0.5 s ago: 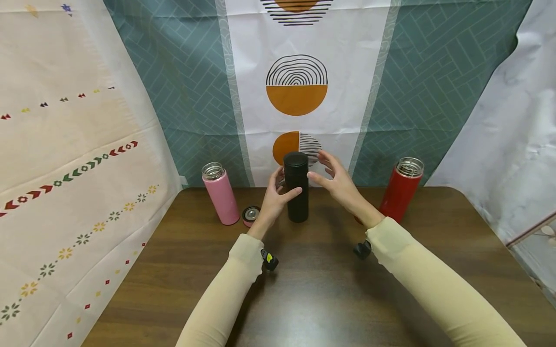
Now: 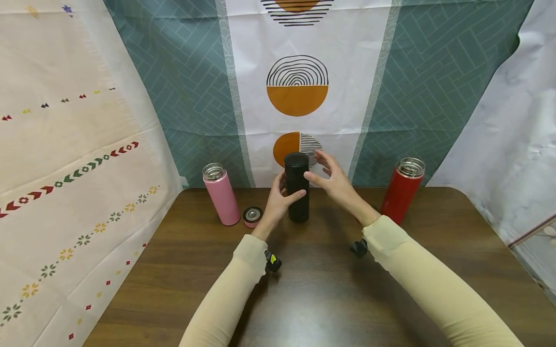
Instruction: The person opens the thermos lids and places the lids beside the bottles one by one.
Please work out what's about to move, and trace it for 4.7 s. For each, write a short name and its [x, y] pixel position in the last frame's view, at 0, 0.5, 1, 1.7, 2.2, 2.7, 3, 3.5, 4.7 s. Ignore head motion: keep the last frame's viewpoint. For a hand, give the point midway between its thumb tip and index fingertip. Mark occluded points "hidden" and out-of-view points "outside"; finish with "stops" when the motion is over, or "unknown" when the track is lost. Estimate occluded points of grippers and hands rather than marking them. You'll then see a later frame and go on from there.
black thermos bottle: [298, 198] [299, 198] [298, 198] [307, 204] [319, 219] [321, 231] [320, 236] stops
black thermos lid: [297, 163] [297, 162] [297, 163] [307, 167] [320, 182] [326, 194] [324, 199] [321, 200] [320, 200]
left hand: [292, 180] [296, 181] [298, 182] [308, 188] [320, 204] [325, 216] [323, 220] [321, 223] [321, 225]
right hand: [309, 161] [307, 162] [307, 161] [316, 164] [319, 179] [321, 196] [319, 200] [315, 202] [312, 202]

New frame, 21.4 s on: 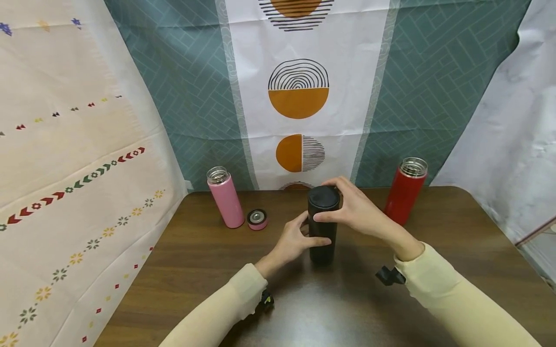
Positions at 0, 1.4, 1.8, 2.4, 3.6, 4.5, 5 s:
black thermos bottle: [322, 238] [323, 237] [323, 236] [306, 221] [263, 210] [212, 217] [205, 219]
black thermos lid: [324, 200] [329, 190] [336, 189] [340, 194] [318, 200] [262, 231] [249, 239]
left hand: [325, 225] [324, 225] [324, 223] [307, 210] [263, 200] [207, 205] [201, 208]
right hand: [315, 201] [318, 190] [325, 189] [336, 192] [314, 200] [258, 232] [245, 240]

